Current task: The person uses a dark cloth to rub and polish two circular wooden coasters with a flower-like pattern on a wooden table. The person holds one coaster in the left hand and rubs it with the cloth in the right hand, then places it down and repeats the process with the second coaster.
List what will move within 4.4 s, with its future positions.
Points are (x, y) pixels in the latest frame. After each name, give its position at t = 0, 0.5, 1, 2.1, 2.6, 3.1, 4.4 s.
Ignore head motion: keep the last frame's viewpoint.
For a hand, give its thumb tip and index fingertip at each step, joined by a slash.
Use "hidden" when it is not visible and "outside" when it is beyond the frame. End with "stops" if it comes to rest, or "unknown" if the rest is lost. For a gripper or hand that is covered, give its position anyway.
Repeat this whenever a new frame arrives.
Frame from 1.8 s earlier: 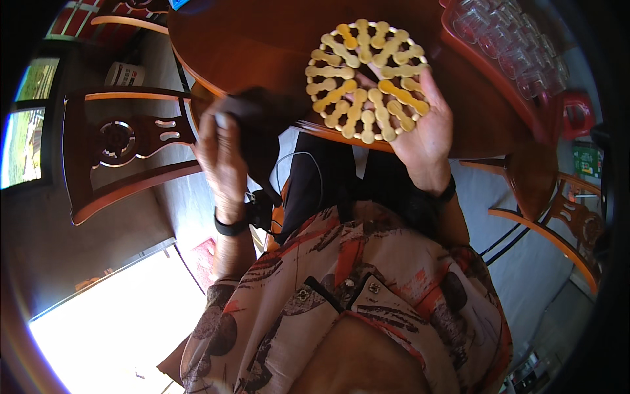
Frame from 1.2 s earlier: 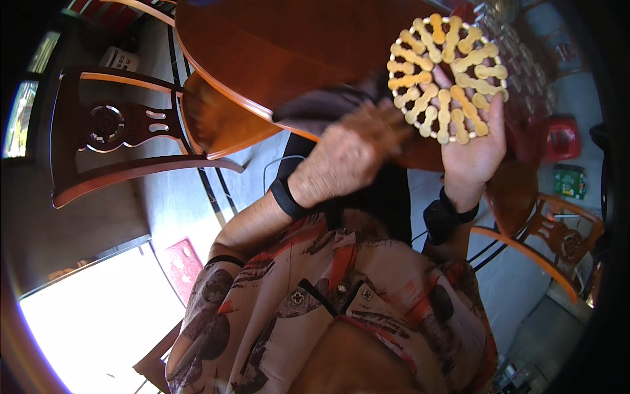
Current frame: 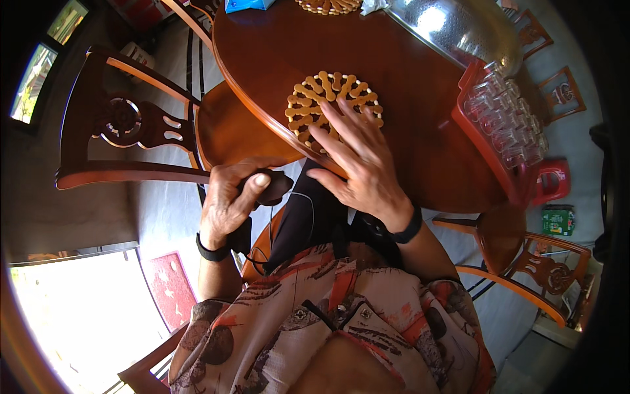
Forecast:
dark brown cloth: (268, 187) (280, 175) (274, 33) (230, 17) (365, 205) (321, 210) (334, 114)
light wooden flower-pattern coaster: (334, 111) (346, 102) (346, 102) (346, 102) (346, 102) (343, 100) (337, 81)
orange-brown wooden coaster with long spokes: (329, 3) (329, 3) outside outside (396, 167) (432, 162) (401, 150)
left hand: (272, 170)/(278, 158) (302, 144)/(303, 108) (306, 16)/(301, 1) outside (379, 226)/(382, 166) (350, 159)/(343, 128) (320, 111)/(319, 82)
right hand: (312, 173)/(318, 128) (391, 155)/(390, 143) (385, 166)/(383, 153) (394, 163)/(390, 148) (453, 167)/(416, 135) (468, 180)/(456, 142) (385, 167)/(389, 149)

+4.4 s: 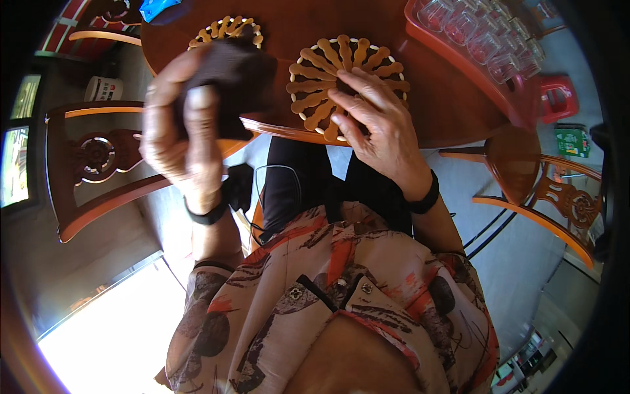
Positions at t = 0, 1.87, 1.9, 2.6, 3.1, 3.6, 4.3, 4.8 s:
dark brown cloth: (231, 84) (307, 80) (298, 75) (319, 76) (319, 85) (317, 78) (305, 93) (314, 92)
left hand: (213, 89)/(202, 61) (300, 84)/(308, 73) (291, 81)/(299, 70) (298, 89)/(310, 73) (307, 99)/(315, 85) (306, 93)/(315, 77) (291, 110)/(304, 94) (299, 108)/(311, 94)
right hand: (339, 113)/(335, 91) (333, 124)/(323, 101) (332, 124)/(323, 100) (337, 125)/(326, 97) (338, 129)/(324, 108) (348, 128)/(326, 109) (354, 126)/(332, 107) (354, 123)/(331, 109)

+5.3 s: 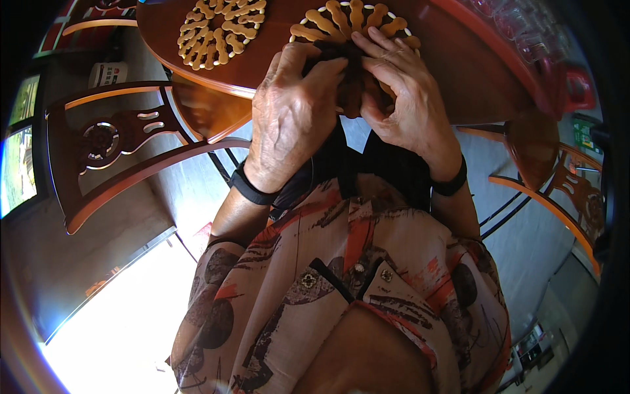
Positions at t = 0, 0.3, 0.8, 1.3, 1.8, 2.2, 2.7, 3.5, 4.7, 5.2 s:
dark brown cloth: (337, 59) (292, 93) (291, 108) (309, 95) (324, 87) (330, 50) (308, 60) (338, 55) (353, 53) (355, 56)
left hand: (325, 78)/(337, 63) (293, 104)/(305, 86) (286, 124)/(298, 107) (302, 117)/(316, 99) (311, 114)/(331, 95) (326, 68)/(339, 49) (312, 77)/(324, 57) (335, 79)/(345, 64) (344, 69)/(354, 56) (346, 62)/(355, 51)
right hand: (370, 89)/(360, 65) (371, 89)/(352, 57) (369, 89)/(351, 57) (371, 89)/(354, 54) (370, 87)/(354, 53) (371, 86)/(357, 54) (372, 86)/(355, 51) (362, 97)/(356, 35) (358, 100)/(371, 11) (357, 99)/(374, 6)

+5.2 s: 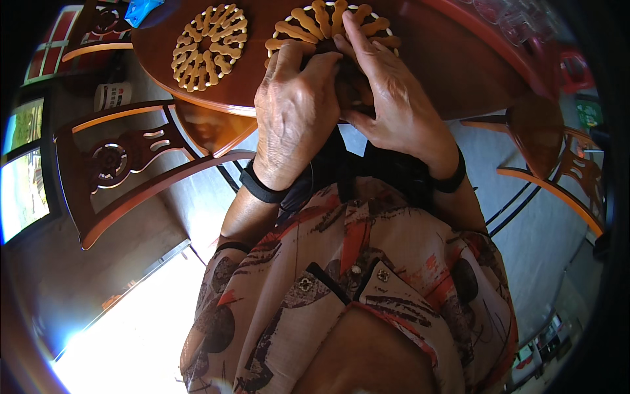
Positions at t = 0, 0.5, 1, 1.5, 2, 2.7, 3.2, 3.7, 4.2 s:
dark brown cloth: (337, 63) (315, 106) (287, 99) (326, 74) (329, 71) (335, 60) (330, 53) (310, 98) (279, 90)
left hand: (328, 70)/(336, 59) (310, 119)/(317, 104) (285, 107)/(287, 92) (327, 91)/(326, 77) (321, 75)/(320, 62) (325, 69)/(322, 60) (325, 57)/(321, 49) (312, 98)/(309, 85) (286, 91)/(281, 79)
right hand: (345, 105)/(345, 11) (332, 105)/(338, 18) (326, 109)/(320, 27) (339, 102)/(346, 11) (335, 104)/(346, 12) (342, 96)/(346, 13) (346, 100)/(350, 10) (332, 99)/(332, 21) (325, 109)/(326, 31)

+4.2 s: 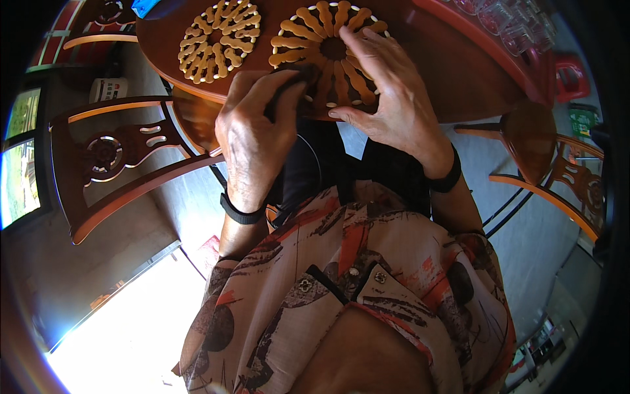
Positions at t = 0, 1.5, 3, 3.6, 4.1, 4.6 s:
dark brown cloth: (290, 86) (336, 68) (286, 105) (336, 57) (339, 60) (327, 62)
left hand: (297, 87)/(293, 76) (330, 74)/(328, 63) (291, 104)/(286, 89) (334, 62)/(331, 48) (333, 63)/(334, 49) (320, 63)/(325, 51)
right hand: (332, 108)/(340, 31) (343, 105)/(338, 50) (345, 109)/(347, 54) (341, 104)/(349, 51) (338, 106)/(345, 51) (334, 107)/(345, 53)

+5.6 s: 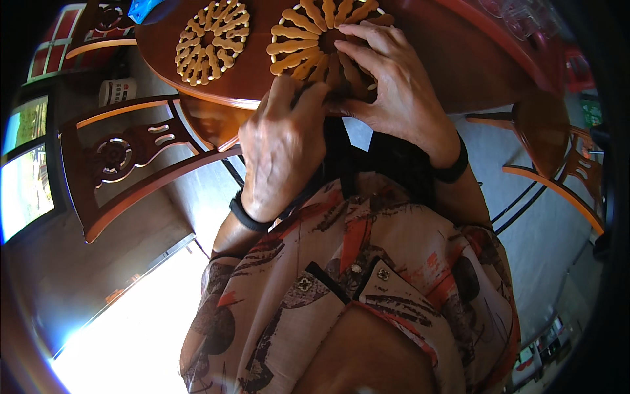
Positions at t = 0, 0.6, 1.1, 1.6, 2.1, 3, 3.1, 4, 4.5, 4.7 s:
dark brown cloth: (307, 94) (312, 95) (316, 97) (296, 135) (280, 108) (334, 57) (344, 58) (320, 98) (324, 88) (308, 113)
orange-brown wooden coaster with long spokes: (332, 43) (330, 44) (329, 43) (333, 44) (343, 41) stops
left hand: (316, 102)/(320, 84) (324, 99)/(329, 89) (318, 99)/(319, 87) (305, 138)/(302, 123) (295, 117)/(283, 86) (326, 67)/(333, 49) (331, 61)/(338, 45) (322, 104)/(328, 88) (324, 92)/(332, 79) (305, 115)/(309, 103)
right hand: (339, 98)/(337, 42) (342, 96)/(337, 41) (342, 96)/(335, 39) (363, 95)/(343, 46) (336, 95)/(348, 35) (345, 101)/(349, 42) (345, 101)/(349, 42) (346, 95)/(349, 37) (343, 99)/(346, 35) (348, 102)/(349, 28)

